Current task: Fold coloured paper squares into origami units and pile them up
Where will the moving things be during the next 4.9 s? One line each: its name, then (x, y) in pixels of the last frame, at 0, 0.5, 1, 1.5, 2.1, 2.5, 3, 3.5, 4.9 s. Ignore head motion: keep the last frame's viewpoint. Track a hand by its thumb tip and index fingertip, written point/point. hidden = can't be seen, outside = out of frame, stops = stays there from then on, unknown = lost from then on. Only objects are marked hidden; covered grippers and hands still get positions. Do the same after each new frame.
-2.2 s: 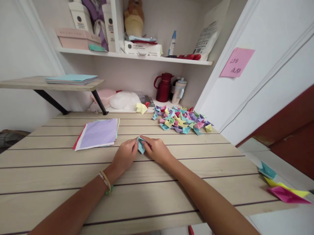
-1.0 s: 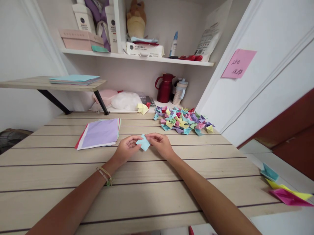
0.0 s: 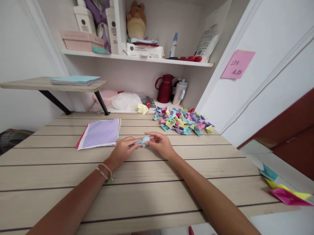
light blue origami paper: (144, 140) (142, 140) (143, 141) (142, 142) (141, 141) (142, 142) (144, 145) (142, 148) (142, 144)
left hand: (140, 146)/(143, 141) (139, 144)/(141, 143) (139, 144)/(142, 143) (140, 144)/(141, 142) (140, 144)/(139, 143) (140, 145)/(140, 143) (141, 145)/(141, 142) (142, 149)/(142, 146) (138, 139)/(139, 139)
right hand: (146, 145)/(144, 135) (146, 144)/(145, 137) (147, 145)/(146, 138) (147, 143)/(147, 143) (145, 142)/(145, 143) (146, 142)/(143, 141) (148, 145)/(140, 140) (144, 146)/(141, 142) (146, 145)/(145, 145)

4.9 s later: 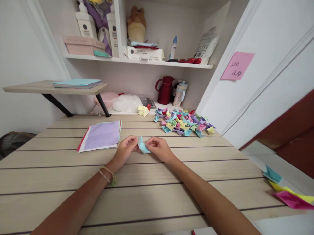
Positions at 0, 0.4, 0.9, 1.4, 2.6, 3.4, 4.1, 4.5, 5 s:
light blue origami paper: (143, 146) (143, 149) (141, 146) (141, 141) (143, 146) (144, 150) (196, 121) (197, 121) (200, 123)
lavender origami paper: (103, 135) (103, 135) (103, 135) (103, 135) (103, 135) (103, 135) (102, 134) (106, 131) (141, 138)
left hand: (139, 141)/(140, 141) (143, 148)/(142, 147) (142, 148)/(142, 147) (141, 145)/(141, 142) (141, 149)/(140, 148) (140, 151)/(142, 158) (119, 138)/(118, 137) (120, 134)/(119, 134) (132, 136)/(132, 133)
right hand: (147, 147)/(146, 147) (145, 149)/(144, 146) (143, 150)/(144, 150) (146, 148)/(144, 143) (149, 146)/(148, 150) (148, 142)/(144, 139) (196, 121)/(194, 122) (198, 124)/(197, 122) (155, 140)/(155, 139)

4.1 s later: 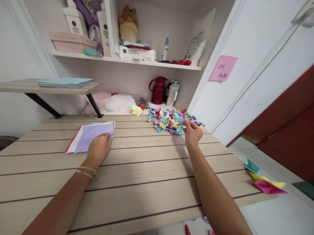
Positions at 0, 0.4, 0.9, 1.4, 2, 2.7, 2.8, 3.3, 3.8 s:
lavender origami paper: (93, 135) (98, 132) (134, 138) (140, 137) (133, 136) (140, 134) (141, 134) (138, 134) (134, 138)
left hand: (112, 139)/(111, 138) (112, 135)/(112, 134) (125, 137)/(125, 133) (128, 139)/(128, 138) (123, 135)/(128, 132) (134, 147)/(135, 141) (135, 147)/(134, 143) (136, 146)/(135, 141) (127, 137)/(130, 133)
right hand: (187, 121)/(185, 121) (189, 123)/(188, 121) (148, 139)/(148, 138) (153, 136)/(152, 135) (150, 143)/(141, 136) (142, 145)/(142, 144) (142, 144)/(143, 142) (142, 143)/(148, 127) (143, 143)/(140, 140)

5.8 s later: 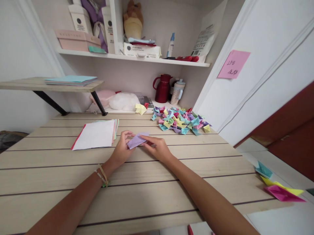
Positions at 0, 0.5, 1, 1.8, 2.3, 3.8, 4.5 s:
lavender origami paper: (137, 140) (146, 133) (144, 139) (144, 144) (143, 145) (142, 147) (139, 148)
left hand: (138, 146)/(132, 135) (136, 141)/(136, 140) (139, 144)/(138, 139) (140, 145)/(140, 144) (139, 144)/(140, 144) (139, 146)/(141, 143) (138, 147)/(138, 150)
right hand: (143, 147)/(140, 137) (147, 140)/(147, 140) (148, 137)/(146, 136) (147, 140)/(142, 140) (146, 140)/(142, 140) (146, 141)/(138, 138) (139, 147)/(139, 139)

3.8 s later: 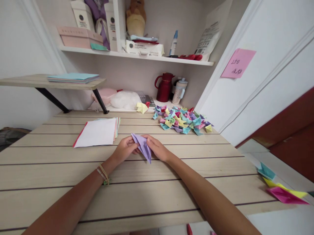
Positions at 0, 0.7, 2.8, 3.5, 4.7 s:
lavender origami paper: (143, 146) (140, 147) (142, 140) (144, 141) (136, 141)
left hand: (141, 145)/(142, 142) (139, 145)/(139, 148) (139, 143)/(138, 137) (142, 151)/(141, 142) (141, 144)/(141, 143)
right hand: (147, 139)/(139, 137) (140, 146)/(140, 137) (147, 144)/(146, 135) unknown

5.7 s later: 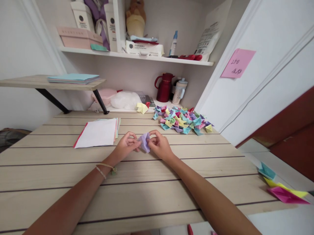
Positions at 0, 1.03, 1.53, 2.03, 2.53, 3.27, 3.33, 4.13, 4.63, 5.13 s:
left hand: (141, 143)/(136, 139) (145, 149)/(144, 149) (142, 146)/(140, 145) (141, 142)/(140, 138) (139, 140)/(140, 137) (139, 140)/(139, 138) (139, 140)/(139, 138) (140, 143)/(140, 146) (142, 144)/(141, 143) (142, 144)/(141, 143)
right hand: (148, 142)/(147, 137) (148, 141)/(147, 136) (146, 143)/(145, 137) (147, 141)/(143, 135) (147, 143)/(144, 136) (147, 140)/(146, 138) (146, 142)/(145, 138) (145, 142)/(144, 142) (146, 142)/(145, 145) (147, 146)/(144, 141)

